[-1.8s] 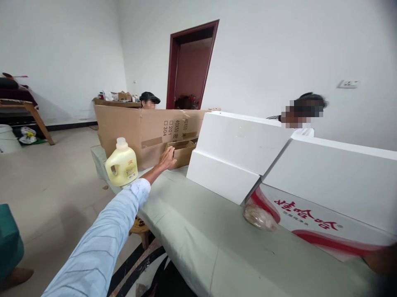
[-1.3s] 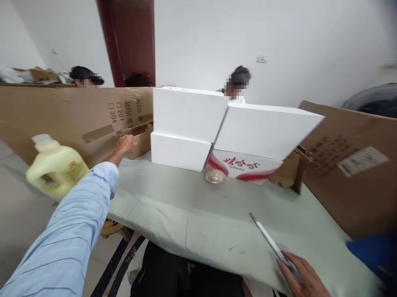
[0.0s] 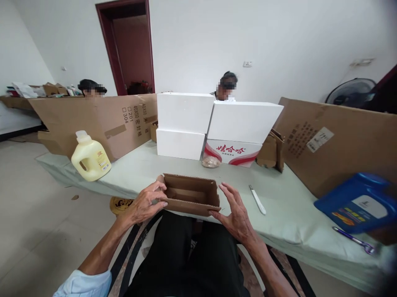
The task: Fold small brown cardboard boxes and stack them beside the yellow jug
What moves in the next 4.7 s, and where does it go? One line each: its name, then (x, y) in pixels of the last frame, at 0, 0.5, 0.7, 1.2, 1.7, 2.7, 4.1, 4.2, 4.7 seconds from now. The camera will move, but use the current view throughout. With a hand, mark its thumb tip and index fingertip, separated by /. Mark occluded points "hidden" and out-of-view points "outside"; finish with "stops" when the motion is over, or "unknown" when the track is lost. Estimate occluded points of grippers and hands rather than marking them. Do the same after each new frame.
small brown cardboard box: (190, 195) (192, 197) (190, 195) (191, 203) (191, 201) (193, 196) (188, 197) (188, 197) (191, 197)
left hand: (165, 201)/(165, 205) (160, 204)/(166, 199) (162, 202)/(169, 193) (156, 210)/(169, 202) (157, 208)/(169, 196) (171, 209)/(177, 174) (176, 212)/(187, 190) stops
right hand: (211, 207)/(216, 186) (214, 208)/(216, 196) (212, 208)/(214, 196) (214, 218)/(212, 209) (214, 217)/(211, 214) (212, 183)/(211, 188) (199, 196)/(195, 191) (199, 197)/(194, 191) (215, 189)/(210, 184)

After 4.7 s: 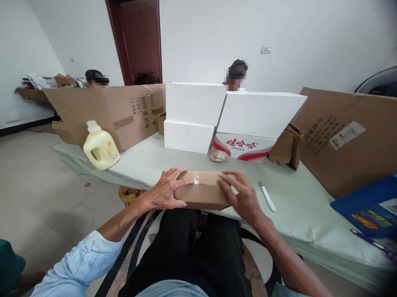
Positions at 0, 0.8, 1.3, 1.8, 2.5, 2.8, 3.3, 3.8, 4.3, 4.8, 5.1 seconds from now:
white utility knife: (267, 196) (253, 168) (209, 178) (206, 179) (243, 169) (248, 192) (255, 196) stops
left hand: (183, 204)/(195, 183) (183, 204)/(185, 183) (183, 205)/(184, 185) (182, 204)/(184, 185) (182, 204)/(184, 184) (186, 194)/(185, 181) (187, 194)/(191, 173) (190, 190)/(193, 176) (190, 191)/(194, 181) (195, 183)/(197, 189) (198, 181)/(197, 187)
right hand: (225, 182)/(220, 177) (257, 177)/(257, 182) (218, 175)/(221, 182) (214, 174)/(222, 181) (246, 171)/(247, 174) (252, 189)/(254, 194) (199, 189)/(200, 186) (201, 192)/(203, 190) (202, 192)/(204, 190) (205, 187)/(203, 189) (208, 184)/(207, 187)

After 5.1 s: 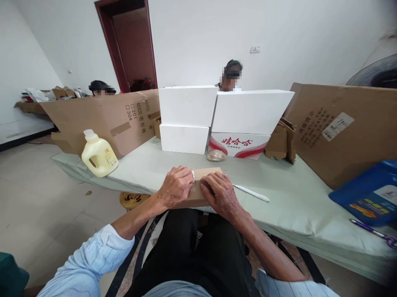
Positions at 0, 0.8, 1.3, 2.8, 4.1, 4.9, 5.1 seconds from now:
small brown cardboard box: (195, 188) (191, 192) (190, 192) (192, 192) (191, 196) stops
left hand: (193, 181)/(192, 187) (191, 179)/(188, 181) (191, 181)/(190, 184) (190, 185)/(191, 192) (189, 197)/(191, 187) (189, 184)/(189, 192) (190, 182)/(189, 188)
right hand: (202, 183)/(201, 186) (202, 190)/(202, 195) (202, 191)/(202, 197) (202, 191)/(203, 197) (201, 197)/(203, 204) stops

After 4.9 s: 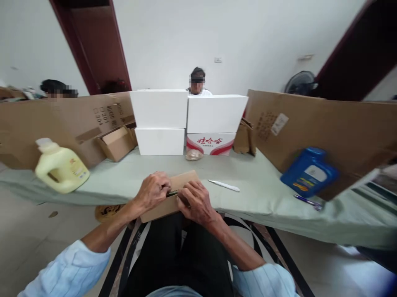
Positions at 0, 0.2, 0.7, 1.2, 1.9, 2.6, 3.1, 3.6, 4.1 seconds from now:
small brown cardboard box: (171, 196) (169, 196) (170, 200) (169, 201) (168, 195) (173, 191) (180, 187) (180, 184) (180, 182)
left hand: (167, 185)/(167, 193) (167, 183)/(167, 189) (163, 193)/(172, 188) (163, 191)/(172, 192) (147, 187)/(158, 182) (141, 204)/(162, 188) (152, 207)/(147, 183) (158, 195)/(145, 172) (160, 176)/(144, 162)
right hand: (179, 194)/(180, 200) (179, 195)/(180, 202) (178, 198)/(180, 205) (177, 199)/(179, 205) (176, 201)/(182, 205) (192, 201)/(191, 194) (201, 187)/(205, 175) (202, 178)/(212, 163) (202, 185)/(202, 183)

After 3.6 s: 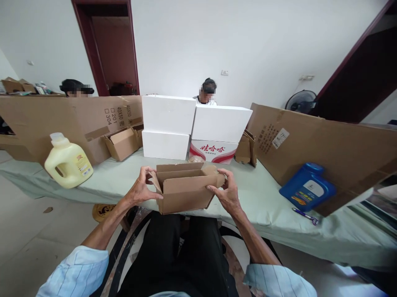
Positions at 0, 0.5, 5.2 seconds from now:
small brown cardboard box: (123, 144) (123, 144) (129, 137)
left hand: (162, 197)/(151, 173) (164, 179)/(150, 164) (123, 142)/(114, 140)
right hand: (207, 184)/(216, 171) (206, 191)/(205, 189) unknown

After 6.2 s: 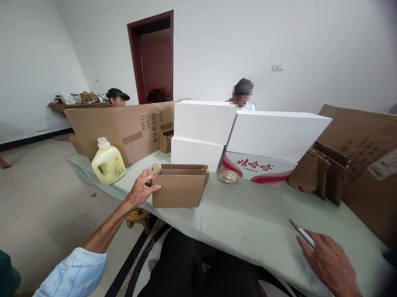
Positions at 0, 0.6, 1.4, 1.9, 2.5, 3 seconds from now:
small brown cardboard box: (179, 186) (193, 206) (191, 206) (191, 204) (192, 209) (199, 208)
left hand: (160, 185)/(157, 185) (173, 202)/(173, 201) (178, 195)/(176, 198) (170, 208)/(174, 193) (166, 220)/(175, 200) (170, 219)/(175, 186)

